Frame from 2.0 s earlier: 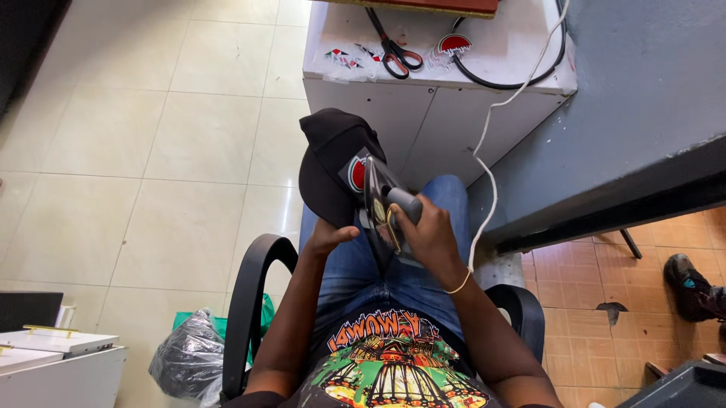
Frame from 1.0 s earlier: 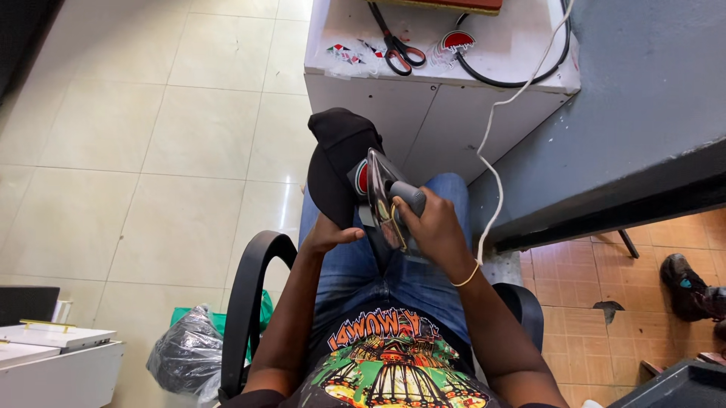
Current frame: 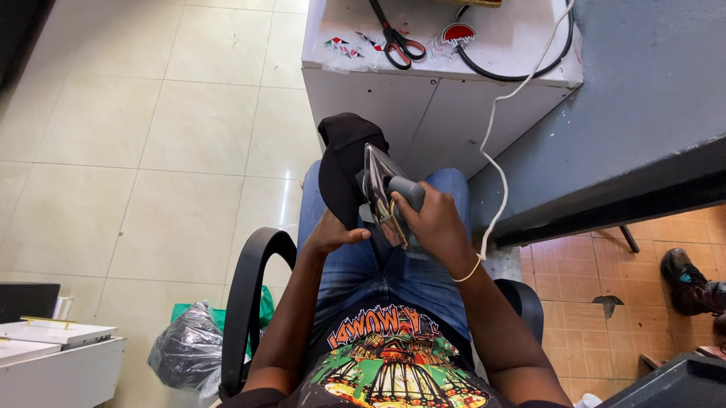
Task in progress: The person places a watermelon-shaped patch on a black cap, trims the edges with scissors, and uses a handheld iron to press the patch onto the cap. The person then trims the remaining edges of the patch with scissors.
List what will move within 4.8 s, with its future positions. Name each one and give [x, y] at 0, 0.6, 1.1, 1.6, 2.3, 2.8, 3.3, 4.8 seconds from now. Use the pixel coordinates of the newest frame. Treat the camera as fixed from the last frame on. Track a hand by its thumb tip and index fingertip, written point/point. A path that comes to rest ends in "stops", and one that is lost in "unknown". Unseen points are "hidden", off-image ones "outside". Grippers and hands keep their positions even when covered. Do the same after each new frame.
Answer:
left hand: [375, 234]/[367, 185] [372, 229]/[364, 181] [367, 227]/[356, 178] [375, 229]/[362, 178] [378, 226]/[368, 181] [372, 217]/[364, 176] [371, 217]/[356, 173] [366, 233]/[353, 185]
right hand: [396, 196]/[409, 205] [392, 196]/[408, 207] [393, 198]/[407, 209] [392, 202]/[408, 210] stops

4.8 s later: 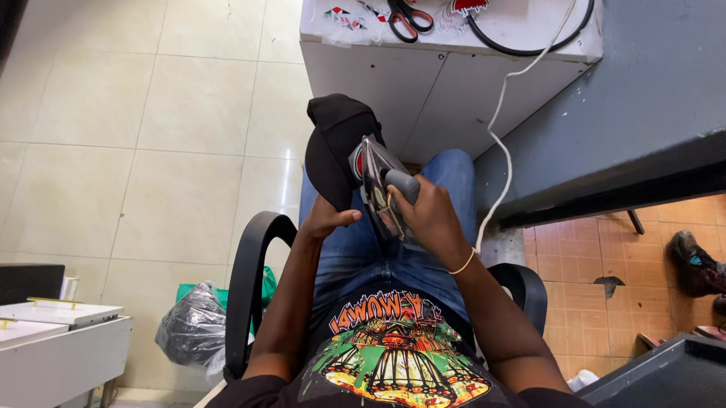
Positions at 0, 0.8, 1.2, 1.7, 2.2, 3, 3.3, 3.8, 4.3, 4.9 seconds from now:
left hand: [367, 217]/[353, 168] [368, 222]/[356, 168] [364, 221]/[356, 171] [368, 223]/[359, 170] [370, 221]/[353, 165] [363, 199]/[366, 171] [370, 202]/[358, 160] [360, 199]/[350, 159] [323, 182]/[350, 161] [330, 184]/[350, 160]
right hand: [391, 191]/[405, 199] [394, 180]/[408, 189] [396, 181]/[409, 190] [394, 180]/[409, 191] [399, 177]/[410, 187] [398, 195]/[417, 202] [389, 200]/[406, 206] [393, 194]/[411, 203] [400, 194]/[420, 206] [391, 202]/[409, 204]

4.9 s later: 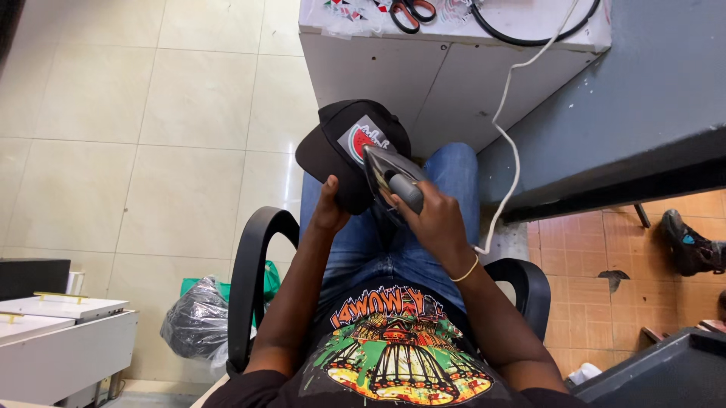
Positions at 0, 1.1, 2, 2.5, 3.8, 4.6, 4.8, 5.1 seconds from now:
black cap with watermelon patch: [349, 151] [353, 151] [360, 152] [367, 153] [380, 165] [387, 173] [385, 173] [379, 173]
gray corded clothes iron: [395, 185] [502, 83] outside outside stops
black and red scissors: [406, 6] [406, 6] [406, 6] [406, 6] [475, 146] [483, 157] [462, 166] [459, 167]
left hand: [331, 178]/[351, 153] [344, 180]/[351, 149] [353, 186]/[367, 163] [360, 188]/[369, 160] [388, 234]/[389, 189] [394, 244]/[391, 190] [396, 244]/[393, 194] [391, 244]/[389, 196]
right hand: [393, 197]/[412, 198] [570, 74]/[519, 96] outside outside [443, 156]/[443, 158] [456, 162]/[452, 176] [444, 168]/[442, 181] [444, 169]/[439, 182]

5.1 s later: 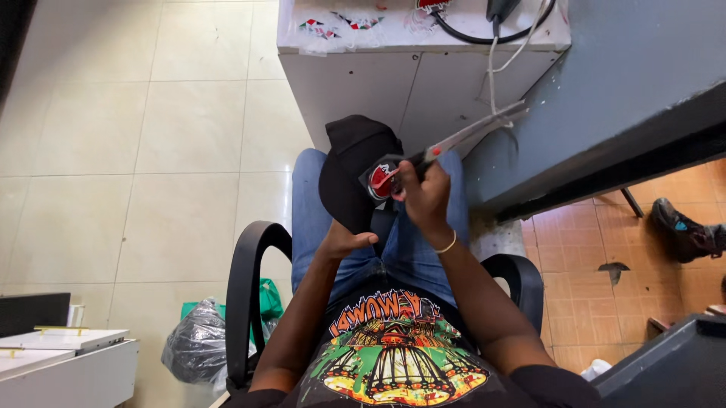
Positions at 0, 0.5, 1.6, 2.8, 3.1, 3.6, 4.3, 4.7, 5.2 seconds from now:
black and red scissors: [431, 155] [448, 145] [443, 151] [438, 153] [439, 151] [446, 149] [425, 158] [426, 157] [440, 149]
left hand: [375, 235]/[370, 190] [377, 235]/[369, 191] [366, 232]/[362, 193] [372, 233]/[363, 189] [368, 232]/[359, 189] [369, 231]/[359, 186] [363, 230]/[356, 189] [367, 232]/[360, 191] [366, 229]/[356, 183]
right hand: [416, 158]/[414, 171] [424, 150]/[420, 165] [418, 156]/[418, 171] [417, 156]/[418, 170] [421, 154]/[422, 165] [417, 156]/[416, 167] [398, 163]/[403, 175] [406, 161]/[409, 168] [408, 157]/[409, 169]

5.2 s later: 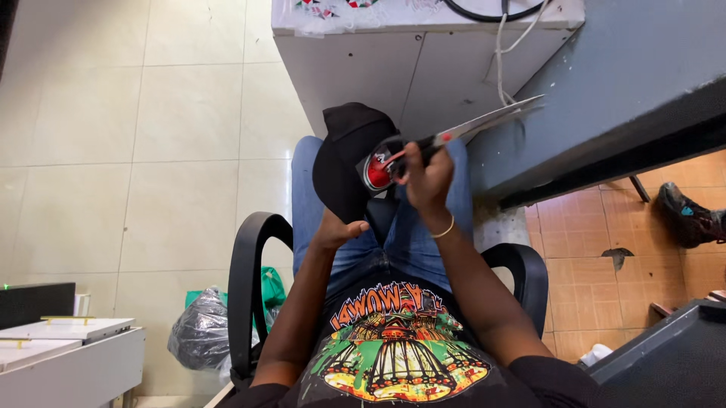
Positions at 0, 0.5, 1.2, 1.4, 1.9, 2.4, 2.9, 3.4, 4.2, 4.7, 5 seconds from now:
black and red scissors: [441, 139] [424, 150] [429, 148] [444, 139] [433, 148] [450, 140] [426, 158] [471, 138] [444, 134] stops
left hand: [365, 221]/[354, 174] [365, 222]/[358, 178] [368, 225]/[360, 174] [367, 226]/[358, 176] [359, 223]/[356, 178] [365, 227]/[360, 177] [370, 227]/[364, 178] [356, 225]/[355, 181] stops
right hand: [408, 147]/[408, 159] [401, 154]/[403, 166] [405, 151]/[410, 163] [415, 144]/[414, 159] [408, 151]/[410, 163] [418, 146]/[419, 160] [400, 161]/[405, 170] [440, 147]/[433, 150] [412, 144]/[410, 144] stops

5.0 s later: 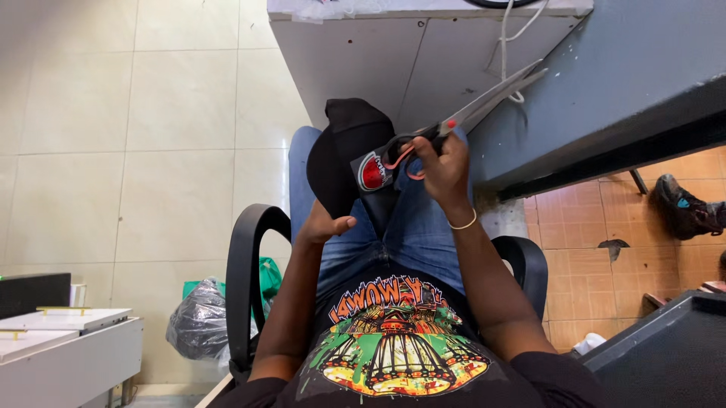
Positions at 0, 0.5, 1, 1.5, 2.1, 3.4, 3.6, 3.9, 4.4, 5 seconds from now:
black cap with watermelon patch: [349, 154] [354, 153] [352, 156] [352, 155] [359, 163] [359, 168] stops
black and red scissors: [448, 127] [439, 137] [441, 137] [477, 133] [424, 162] [429, 160] stops
left hand: [356, 217]/[352, 171] [356, 217]/[350, 169] [360, 217]/[356, 168] [354, 215]/[350, 168] [361, 221]/[367, 172] [356, 217]/[370, 177] [357, 215]/[372, 178] [355, 214]/[373, 180] [354, 213]/[371, 190] [349, 216]/[366, 185]
right hand: [415, 136]/[414, 140] [411, 144]/[410, 149] [415, 143]/[415, 149] [439, 149]/[440, 150] [392, 171]/[389, 157] [395, 174]/[392, 170] [394, 174]/[392, 172] stops

